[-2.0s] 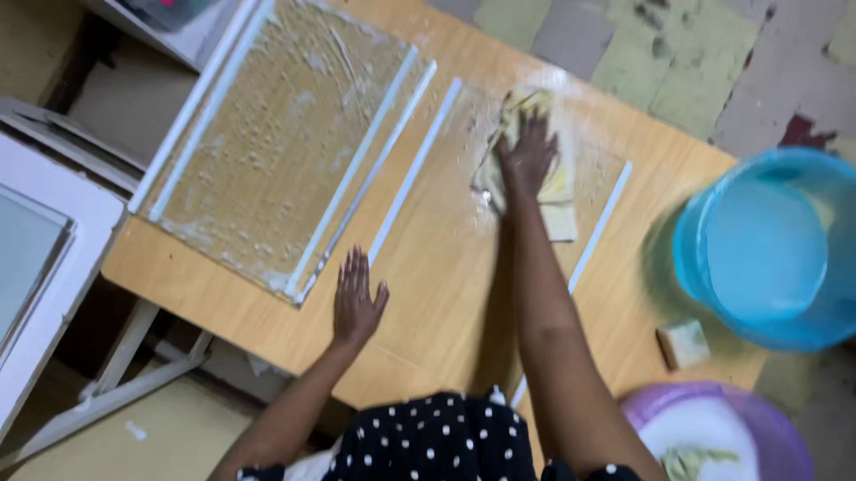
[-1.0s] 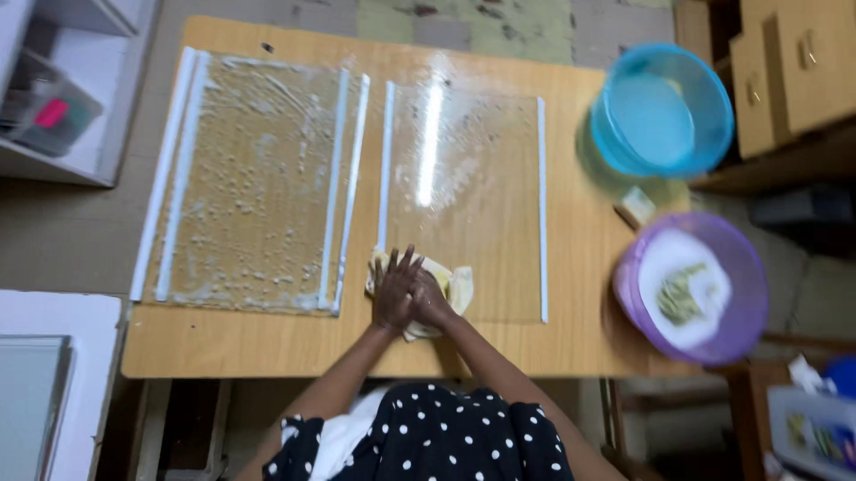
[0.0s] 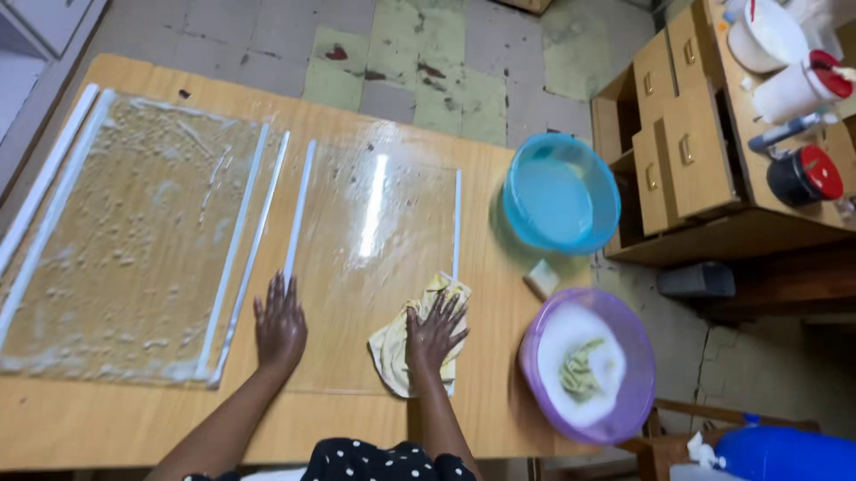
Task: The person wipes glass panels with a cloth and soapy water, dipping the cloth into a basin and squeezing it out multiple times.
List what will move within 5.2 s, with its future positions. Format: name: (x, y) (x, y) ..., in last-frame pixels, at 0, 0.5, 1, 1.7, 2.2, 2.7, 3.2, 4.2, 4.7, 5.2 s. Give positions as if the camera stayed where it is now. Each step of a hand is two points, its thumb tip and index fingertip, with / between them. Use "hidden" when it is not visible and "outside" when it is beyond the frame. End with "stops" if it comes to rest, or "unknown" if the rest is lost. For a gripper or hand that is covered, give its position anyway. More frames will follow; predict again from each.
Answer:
yellow cloth: (417, 337) (423, 205) (362, 352) (338, 382) (334, 404) (530, 246) (530, 189) (549, 205) (554, 203) (543, 187)
left hand: (296, 304)/(292, 278) (307, 306)/(285, 276) (298, 302)/(276, 275) (300, 329)/(288, 292) (304, 388)/(311, 374) (514, 226)/(508, 220) (552, 196)/(541, 198) (592, 192)/(590, 196) (592, 196)/(594, 195) (571, 195)/(563, 206)
right hand: (409, 307)/(442, 291) (401, 178)/(424, 164) (347, 387)/(316, 356) (282, 388)/(305, 349) (359, 412)/(352, 398) (577, 264)/(581, 251) (545, 217)/(558, 200) (576, 192)/(557, 191) (575, 164)/(572, 151) (558, 174)/(552, 163)

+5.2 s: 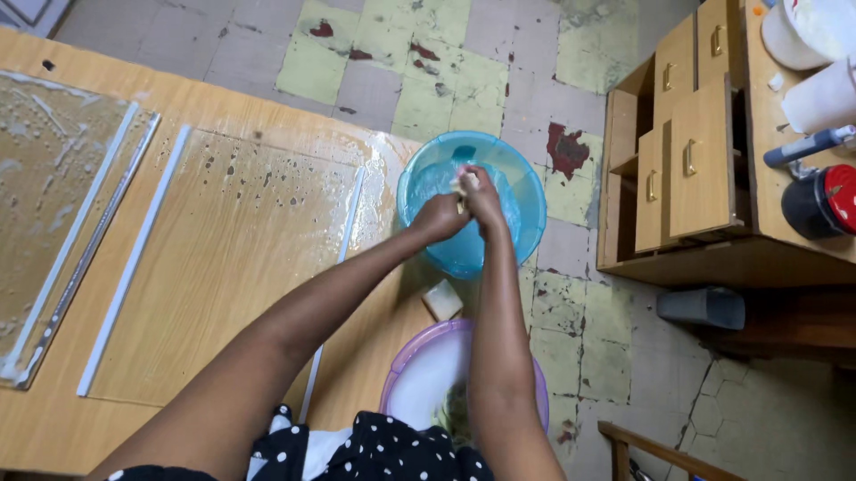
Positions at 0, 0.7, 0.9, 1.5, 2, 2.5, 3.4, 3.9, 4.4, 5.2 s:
yellow cloth: (464, 190) (471, 189) (474, 192) (435, 205) (393, 219) (246, 352) (201, 330) (228, 335) (230, 335) (286, 180)
left hand: (471, 203)/(464, 215) (479, 202)/(474, 211) (483, 194)/(473, 207) (470, 214)/(470, 196) (400, 264)/(384, 243) (166, 356)/(181, 330) (49, 352)/(38, 345) (98, 410)/(123, 383) (176, 340)/(180, 303) (142, 312)/(126, 279)
right hand: (464, 176)/(462, 163) (477, 162)/(475, 136) (474, 165)/(460, 154) (483, 171)/(482, 183) (472, 214)/(480, 216) (272, 378)/(269, 375) (237, 406)/(227, 399) outside (270, 354)/(319, 352) (262, 156)/(282, 134)

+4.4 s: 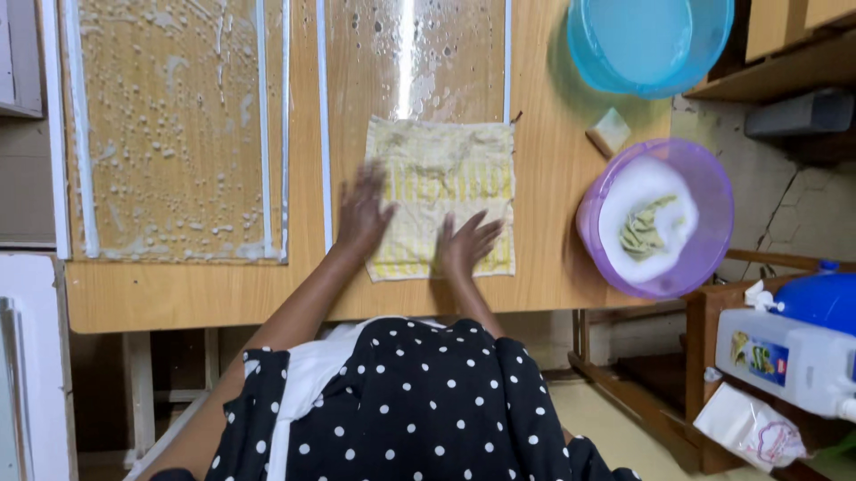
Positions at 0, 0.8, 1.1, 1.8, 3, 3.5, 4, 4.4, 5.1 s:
yellow cloth: (440, 198) (438, 30) (366, 82) (372, 248) (324, 43) (373, 203) (496, 236) (545, 279) (545, 279)
clear glass panel with white trim: (415, 114) (415, 114) (415, 114) (415, 114) (415, 114) (415, 114) (415, 114) (422, 142) (422, 130)
left hand: (396, 210)/(385, 178) (355, 192)/(332, 165) (363, 198)/(327, 167) (348, 201)/(349, 194) (330, 237)/(321, 204) (368, 228)/(331, 197) (359, 223)/(334, 195) (342, 244)/(320, 217) (332, 245)/(322, 237)
right hand: (453, 216)/(493, 207) (398, 10)/outside (330, 103)/(318, 69) (356, 282)/(342, 266) (312, 3)/(313, 3) (356, 233)/(334, 218) (523, 248)/(526, 221) (472, 245)/(461, 238) (506, 217)/(515, 218)

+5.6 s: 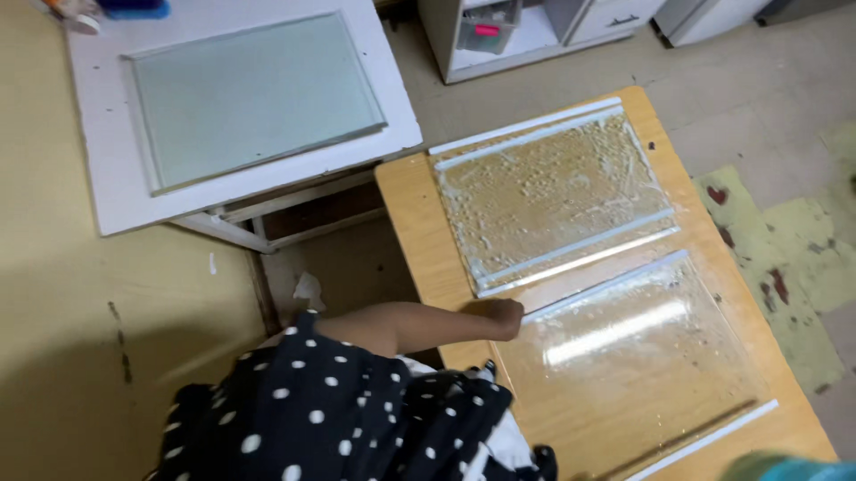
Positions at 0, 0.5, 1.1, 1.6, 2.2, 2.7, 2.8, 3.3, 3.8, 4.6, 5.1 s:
yellow cloth: outside outside outside (685, 457) (556, 407) (607, 364) (559, 362) (690, 446) (676, 325) (579, 353) (681, 375)
clear glass panel with white trim: (635, 367) (652, 338) (643, 287) (684, 298) (694, 296) (690, 302) (690, 299) (695, 276) (685, 268) (643, 337) (626, 338)
left hand: (517, 317)/(515, 322) (685, 414)/(649, 366) (606, 246)/(606, 238) (610, 254)/(610, 246) (614, 257)/(614, 246) (618, 256)/(617, 248) (617, 255)/(616, 246) (588, 241)/(587, 238) (590, 228)/(588, 225) (566, 295)/(567, 289) (540, 296)/(542, 292)
right hand: (720, 411)/(692, 415) (593, 387)/(590, 404) outside (692, 416)/(714, 440) (519, 395)/(531, 373) (565, 333)/(597, 330) (509, 337)/(541, 316) (677, 395)/(724, 428) (642, 292)/(667, 280) (556, 344)/(574, 307) (664, 359)/(679, 355)

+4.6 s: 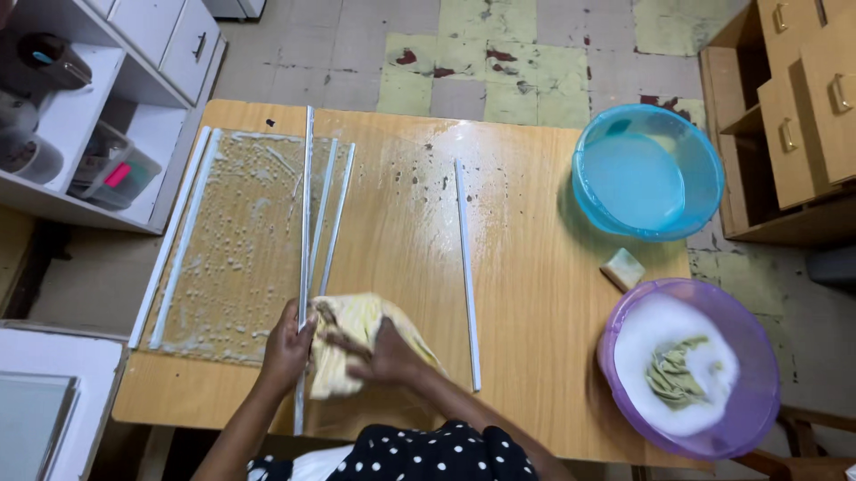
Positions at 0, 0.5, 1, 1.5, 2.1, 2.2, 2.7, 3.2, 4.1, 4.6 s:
yellow cloth: (364, 345) (471, 223) (378, 369) (345, 235) (428, 170) (467, 181) (366, 299) (370, 374) (569, 338) hidden
clear glass panel with white trim: (388, 267) (393, 280) (407, 275) (409, 284) (408, 277) (412, 280) (416, 255) (417, 254) (397, 284) (381, 297)
left hand: (315, 319)/(318, 309) (317, 335)/(319, 327) (290, 325)/(341, 311) (356, 361)/(331, 314) (350, 352)/(343, 320) (349, 354)/(339, 320) (298, 317)/(342, 302) (292, 316)/(351, 286) (322, 347)/(320, 302) (299, 379)/(301, 358)
right hand: (347, 360)/(329, 318) (454, 227)/(458, 212) (360, 418)/(344, 383) (313, 258)/(310, 242) (436, 152)/(433, 153) (471, 173)/(476, 165) (343, 325)/(332, 295) (370, 424)/(349, 407) (497, 334)/(495, 335) (480, 345)/(482, 334)

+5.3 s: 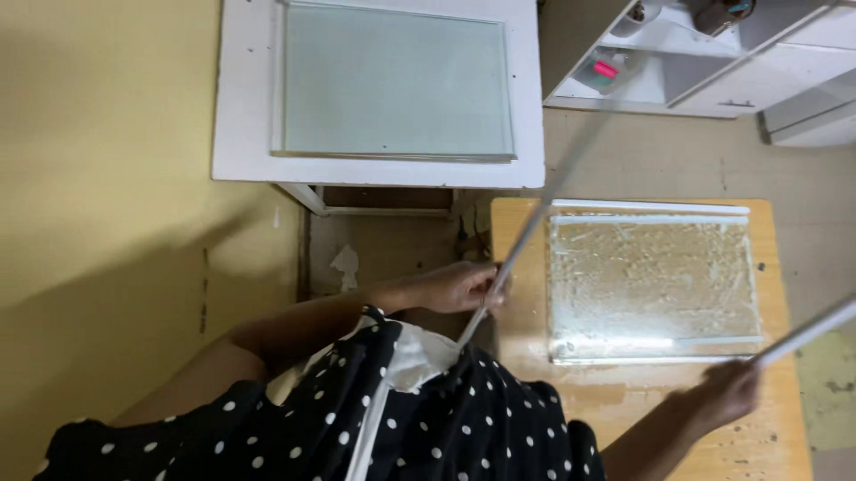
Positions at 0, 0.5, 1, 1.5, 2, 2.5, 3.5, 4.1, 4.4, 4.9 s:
clear glass panel with white trim: (669, 287) (446, 139) (398, 95) (404, 93) (396, 82) stops
left hand: (497, 301)/(504, 294) (413, 232)/(420, 234) (411, 181)/(419, 184) (412, 173)/(422, 182) (403, 175)/(415, 188) (365, 172)/(371, 177) (511, 271)/(514, 274) (560, 241)/(564, 233) (562, 216)/(557, 197) (601, 209)/(575, 215)
right hand: (756, 362)/(727, 375) (507, 41)/(516, 54) (419, 16)/(424, 21) (404, 19)/(414, 16) (459, 93)/(462, 68) (497, 170)/(503, 149) (537, 414)/(546, 404) (569, 381)/(567, 372) (564, 370)/(563, 364) (603, 374)/(588, 368)

